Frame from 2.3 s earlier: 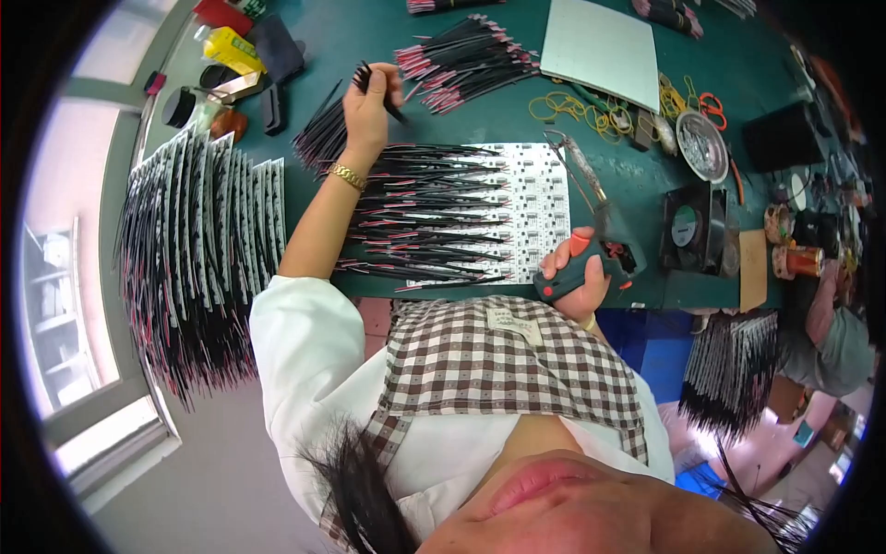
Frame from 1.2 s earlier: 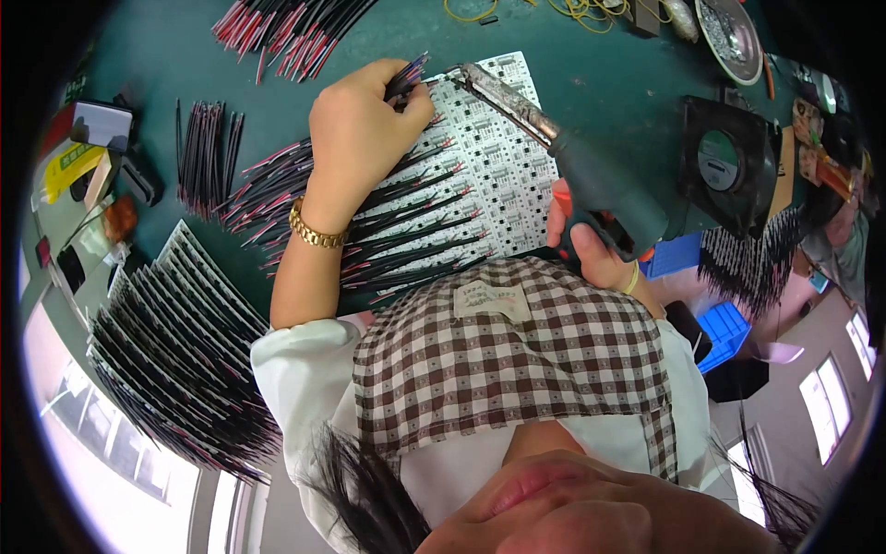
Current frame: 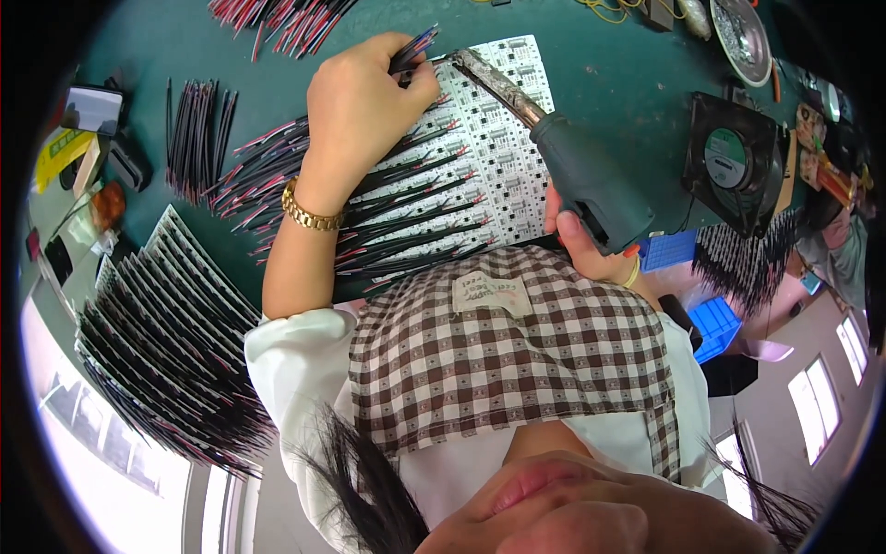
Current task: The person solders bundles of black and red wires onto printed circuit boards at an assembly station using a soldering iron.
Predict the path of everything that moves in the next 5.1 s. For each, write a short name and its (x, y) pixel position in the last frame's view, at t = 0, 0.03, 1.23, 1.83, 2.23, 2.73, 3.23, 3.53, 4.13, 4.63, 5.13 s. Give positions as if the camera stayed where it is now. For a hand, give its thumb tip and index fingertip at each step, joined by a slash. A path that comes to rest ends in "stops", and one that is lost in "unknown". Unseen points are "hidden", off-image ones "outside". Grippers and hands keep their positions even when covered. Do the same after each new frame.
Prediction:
green and orange soldering gun: (579, 163) (579, 164) (585, 178) (636, 203) (626, 195) (641, 197) (602, 198) (589, 195) (608, 204) (596, 205) (635, 234)
small bunch of black wires: (408, 54) (409, 55) (404, 58) (283, 67) (433, 102) (422, 93) (433, 91) (433, 97) (439, 88) (438, 89) (447, 110)
left hand: (423, 68)/(409, 60) (422, 69)/(408, 59) (427, 78)/(415, 68) (317, 62)/(330, 18) (444, 109)/(431, 84) (448, 95)/(432, 85) (449, 99)/(434, 85) (452, 106)/(439, 92) (451, 107)/(438, 93) (456, 115)/(443, 94) (462, 126)/(449, 98)
right hand: (550, 217)/(550, 206) (549, 216)/(550, 212) (557, 236)/(551, 213) (602, 261)/(595, 201) (596, 253)/(584, 197) (604, 240)/(595, 211) (570, 248)/(566, 209) (563, 250)/(558, 229) (580, 255)/(566, 240) (566, 254)/(557, 239) (600, 275)/(591, 243)

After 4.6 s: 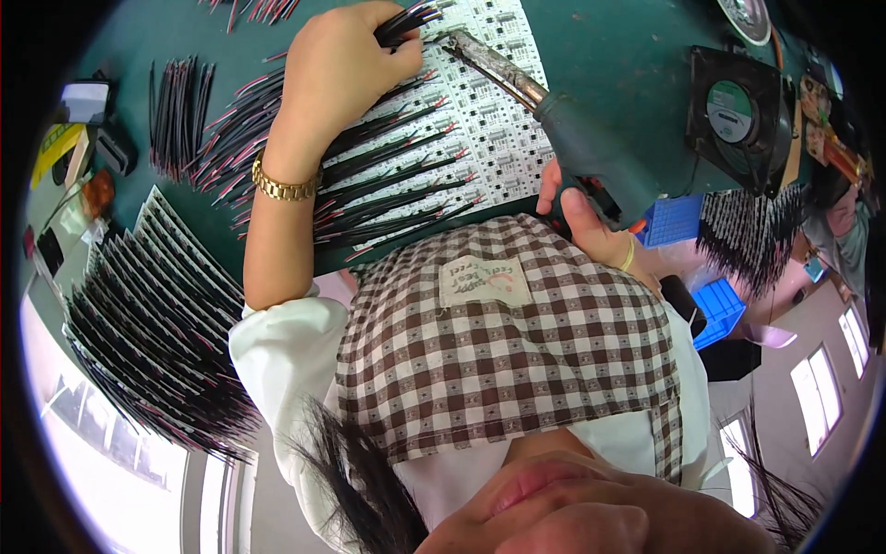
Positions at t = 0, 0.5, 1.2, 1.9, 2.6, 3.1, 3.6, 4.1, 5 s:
green and orange soldering gun: (584, 141) (632, 170) (634, 199) (585, 189) (590, 193) (581, 188) (596, 197) (587, 188) (605, 200)
small bunch of black wires: (399, 25) (407, 43) (410, 79) (404, 84) (405, 81) (403, 87) (402, 90) (411, 77) (410, 83)
left hand: (418, 49)/(406, 31) (424, 58)/(410, 32) (430, 89)/(415, 71) (429, 96)/(408, 83) (428, 96)/(409, 85) (432, 103)/(413, 89) (434, 100)/(412, 98) (432, 100)/(414, 91) (430, 107)/(412, 93)
right hand: (552, 197)/(542, 183) (593, 219)/(581, 182) (602, 249)/(587, 196) (544, 243)/(549, 223) (555, 241)/(549, 209) (552, 240)/(547, 196) (561, 247)/(555, 204) (547, 247)/(551, 228) (560, 250)/(555, 231)

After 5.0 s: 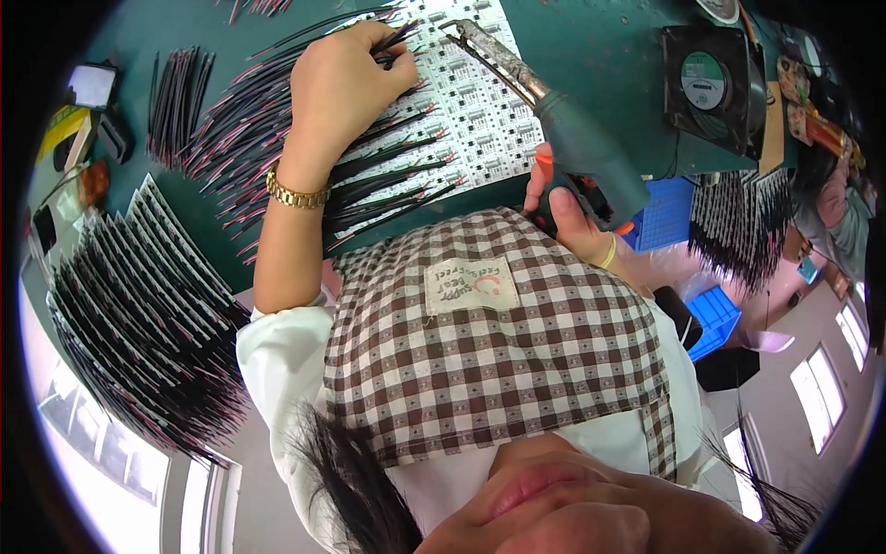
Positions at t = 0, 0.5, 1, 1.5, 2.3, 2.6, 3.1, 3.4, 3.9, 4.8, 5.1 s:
green and orange soldering gun: (580, 138) (599, 156) (584, 178) (579, 174) (560, 169) (579, 180) (565, 176) (568, 177) (623, 168) (600, 163) (576, 189)
small bunch of black wires: (388, 42) (321, 28) (406, 68) (397, 66) (404, 63) (402, 72) (412, 74) (423, 71) (312, 22) (371, 70) (396, 80)
left hand: (405, 61)/(390, 52) (349, 26)/(350, 7) (423, 75)/(408, 63) (417, 75)/(405, 64) (424, 86)/(411, 75) (421, 87)/(403, 82) (426, 93)/(417, 81) (433, 91)/(429, 73) (339, 37)/(337, 11) (391, 64)/(386, 58) (421, 81)/(411, 74)
right hand: (539, 192)/(532, 175) (570, 207)/(553, 161) (551, 228)/(545, 178) (541, 225)/(538, 179) (523, 224)/(524, 206) (546, 231)/(533, 206) (536, 230)/(528, 215) (539, 215)/(535, 205) (595, 225)/(575, 163) (562, 204)/(555, 171) (543, 231)/(541, 179)

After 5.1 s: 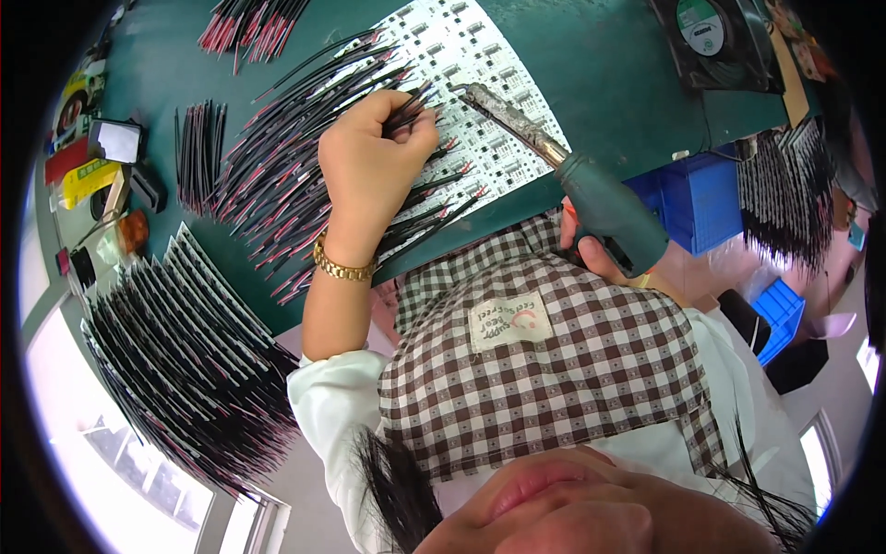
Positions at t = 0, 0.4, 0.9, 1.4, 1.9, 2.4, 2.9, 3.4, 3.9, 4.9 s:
green and orange soldering gun: (601, 198) (588, 193) (635, 213) (597, 205) (642, 220) (646, 233) (636, 226) (634, 227) (618, 235) (613, 237)
small bunch of black wires: (401, 115) (407, 111) (407, 119) (403, 122) (420, 115) (408, 143) (414, 144) (442, 165) (438, 169) (432, 134)
left hand: (425, 113)/(415, 107) (427, 114)/(415, 105) (429, 126)/(417, 120) (428, 135)/(419, 123) (440, 131)/(429, 114) (430, 135)/(425, 93) (438, 137)/(438, 128) (475, 160)/(462, 145) (460, 166)/(446, 157) (454, 163)/(440, 160)
right hand: (574, 246)/(565, 192) (560, 242)/(554, 217) (597, 260)/(574, 206) (572, 262)/(566, 250) (609, 271)/(599, 223) (618, 284)/(600, 240) (616, 273)/(598, 231) (610, 274)/(599, 235) (596, 289)/(580, 242) (589, 290)/(577, 236)

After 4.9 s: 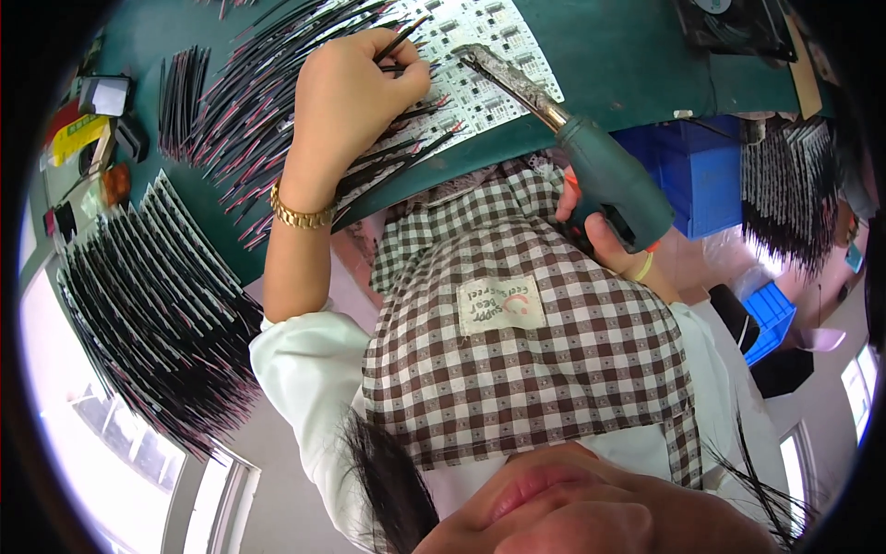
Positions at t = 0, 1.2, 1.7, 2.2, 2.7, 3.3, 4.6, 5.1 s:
green and orange soldering gun: (606, 166) (620, 169) (625, 178) (604, 183) (612, 187) (604, 179) (621, 246) (630, 176)
small bunch of black wires: (396, 43) hidden (418, 106) (412, 107) (407, 108) (411, 103) (140, 128) (336, 136)
left hand: (419, 72)/(404, 72) (393, 67)/(388, 45) (438, 96)/(430, 92) (431, 98)/(423, 95) (427, 101)/(418, 98) (433, 98)/(425, 97) (157, 136)/(152, 134) (346, 121)/(348, 113)
right hand: (577, 227)/(565, 166) (585, 220)/(574, 170) (596, 239)/(577, 181) (574, 239)/(568, 200) (583, 246)/(569, 186) (579, 235)/(570, 194) (590, 315)/(565, 230) (609, 238)/(583, 169)

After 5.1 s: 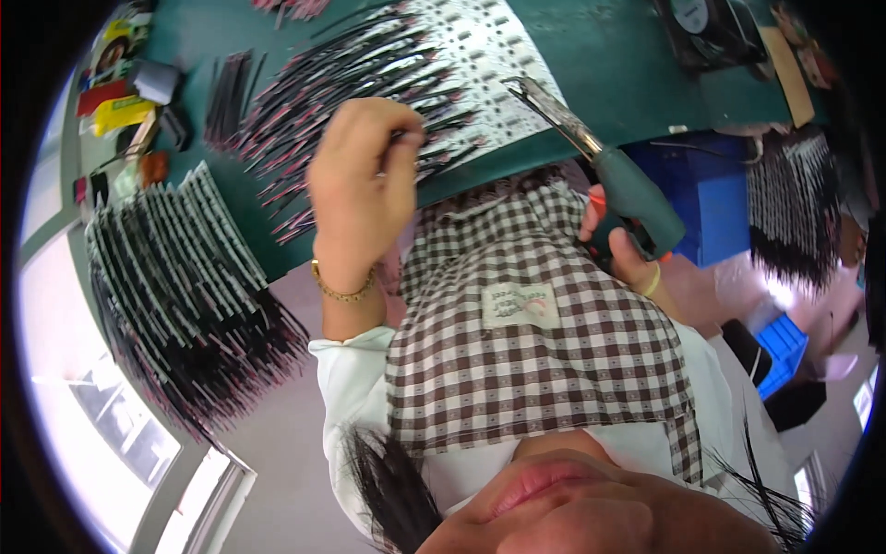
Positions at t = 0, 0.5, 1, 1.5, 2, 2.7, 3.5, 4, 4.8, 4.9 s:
green and orange soldering gun: (630, 188) (628, 208) (617, 206) (621, 210) (603, 207) (642, 187) (677, 2) (732, 7) outside outside
small bunch of black wires: (397, 138) (460, 134) (458, 130) (453, 128) (446, 129) (455, 143) (170, 75) hidden hidden hidden
left hand: (405, 128)/(410, 122) (472, 134)/(466, 123) (468, 129)/(463, 120) (466, 133)/(460, 126) (457, 136)/(451, 127) (461, 145)/(459, 134) (175, 73)/(163, 66) outside outside outside
right hand: (611, 239)/(591, 183) (611, 253)/(596, 206) (595, 253)/(584, 218) (594, 249)/(588, 224) (584, 248)/(575, 223) (625, 231)/(599, 181) (692, 49)/(610, 13) (744, 45)/(674, 5) (722, 20)/outside (723, 21)/outside

